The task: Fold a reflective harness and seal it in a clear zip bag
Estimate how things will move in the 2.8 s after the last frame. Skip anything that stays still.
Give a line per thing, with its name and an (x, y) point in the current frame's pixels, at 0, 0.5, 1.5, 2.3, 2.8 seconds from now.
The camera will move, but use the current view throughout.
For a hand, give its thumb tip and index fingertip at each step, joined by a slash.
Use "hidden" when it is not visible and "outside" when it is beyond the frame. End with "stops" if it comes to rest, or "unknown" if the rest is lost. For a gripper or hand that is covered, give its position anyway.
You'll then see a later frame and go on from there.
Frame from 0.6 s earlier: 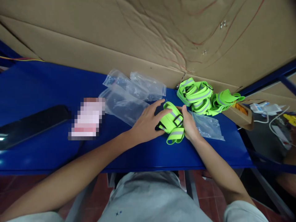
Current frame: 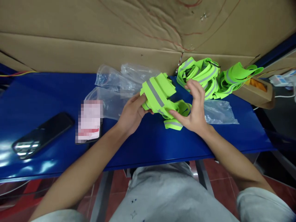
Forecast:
neon green reflective harness: (163, 101) (169, 112) (170, 129) (170, 132) (169, 134)
left hand: (150, 93)/(153, 97) (155, 118)/(158, 89) (151, 100)/(158, 123) (164, 111)/(156, 102) (163, 109)/(157, 92)
right hand: (170, 112)/(184, 82) (175, 108)/(176, 100) (164, 126)/(159, 111) (193, 90)/(172, 97) (173, 112)/(169, 102)

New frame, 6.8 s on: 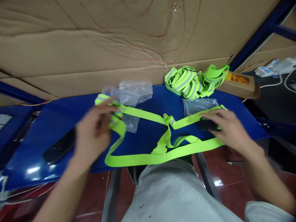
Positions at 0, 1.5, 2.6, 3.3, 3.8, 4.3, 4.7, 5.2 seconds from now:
neon green reflective harness: (164, 134) (166, 140) (169, 136) (170, 128) (165, 126) (159, 124) (161, 124) (160, 129)
left hand: (120, 120)/(134, 115) (80, 109)/(70, 92) (176, 143)/(157, 90) (165, 107)/(163, 106) (170, 116)/(163, 99) (169, 118)/(171, 112) (169, 123)/(171, 119) (170, 126)/(170, 128)
right hand: (211, 123)/(205, 114) (259, 109)/(261, 84) (183, 123)/(170, 102) (167, 113)/(163, 112) (162, 103)/(156, 93) (155, 99)/(156, 98) (162, 93)/(162, 101) (158, 126)/(158, 114)

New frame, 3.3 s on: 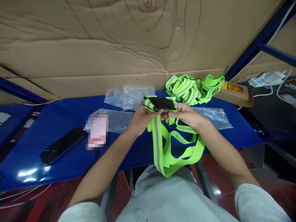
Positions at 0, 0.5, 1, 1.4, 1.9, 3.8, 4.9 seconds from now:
neon green reflective harness: (170, 131) (165, 129) (159, 127) (162, 127) (161, 132) (164, 126) (168, 125)
left hand: (166, 111)/(164, 110) (170, 120)/(164, 104) (169, 121)/(172, 117) (169, 126)/(171, 123) (169, 129)/(170, 131) (169, 133)/(172, 131) (171, 143)/(173, 139)
right hand: (167, 117)/(164, 115) (163, 108)/(158, 98) (157, 104)/(158, 102) (164, 98)/(163, 105) (158, 129)/(158, 117) (166, 105)/(164, 101) (169, 110)/(168, 107)

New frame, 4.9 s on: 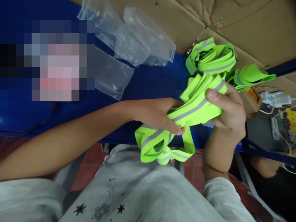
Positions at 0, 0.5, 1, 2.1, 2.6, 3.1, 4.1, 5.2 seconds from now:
neon green reflective harness: (187, 111) (175, 115) (190, 104) (204, 82) (193, 97) (191, 95) (181, 97) (180, 100)
left hand: (184, 137)/(184, 131) (183, 130)/(186, 122) (187, 135)/(188, 125) (188, 133)/(189, 120) (189, 125)/(180, 124) (190, 116)/(191, 107) (192, 121)/(179, 122) (188, 123)/(181, 122)
right hand: (203, 90)/(198, 85) (179, 106)/(177, 82) (201, 84)/(194, 87) (210, 78)/(204, 69) (203, 75)/(182, 86) (203, 89)/(207, 71) (197, 79)/(190, 81) (176, 102)/(178, 77)

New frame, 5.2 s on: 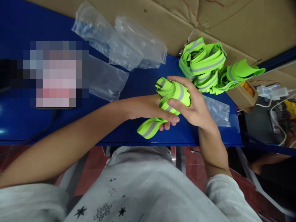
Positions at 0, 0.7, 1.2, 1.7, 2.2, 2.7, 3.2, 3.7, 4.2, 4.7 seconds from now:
neon green reflective harness: (172, 100) (197, 87) (184, 89) (176, 83) (173, 82) (166, 78) (178, 105) (175, 112) (172, 102) (183, 99)
clear zip bag: (217, 112) (217, 112) (217, 112) (217, 112) (217, 112) (217, 112) (211, 109) (206, 87) (205, 81) (226, 35)
left hand: (181, 121)/(175, 121) (182, 109)/(173, 112) (169, 88)/(160, 82) (167, 80)/(174, 71) (175, 94)/(173, 73) (165, 85)/(162, 70) (176, 115)/(175, 92) (172, 120)/(180, 95) (176, 110)/(167, 93) (184, 112)/(169, 88)
right hand: (167, 102)/(168, 79) (218, 70)/(186, 74) (196, 85)/(177, 81) (182, 86)/(176, 69) (178, 85)/(179, 72) (197, 95)/(206, 89) (198, 107)/(197, 103) (190, 106)/(182, 100) (178, 116)/(164, 107) (179, 113)/(183, 98)

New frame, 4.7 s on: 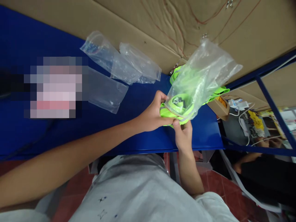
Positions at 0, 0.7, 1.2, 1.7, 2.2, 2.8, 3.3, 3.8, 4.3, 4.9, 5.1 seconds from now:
neon green reflective harness: (177, 109) (178, 107) (178, 106) (171, 103) (166, 86) (161, 105) (151, 120) (150, 116) stops
clear zip bag: (203, 77) (199, 67) (190, 69) (164, 61) (164, 62) (168, 98) (162, 109) (164, 103) (163, 101) (165, 103) (166, 102)
left hand: (178, 119)/(166, 100) (181, 114)/(169, 99) (182, 111)/(180, 98) (181, 112)/(175, 93) (176, 104)/(173, 91) (193, 153)/(194, 143) (166, 107)/(164, 105) (154, 86)/(158, 90) (152, 83)/(157, 87) (156, 86)/(157, 88) (156, 86)/(157, 89)
right hand: (174, 120)/(176, 109) (177, 114)/(174, 107) (180, 109)/(180, 103) (177, 106)/(180, 99) (176, 104)/(177, 101) (187, 95)/(181, 93) (171, 110)/(172, 109) (172, 100)/(169, 99) (172, 104)/(172, 105) (173, 107)/(173, 105) (173, 105)/(174, 106)

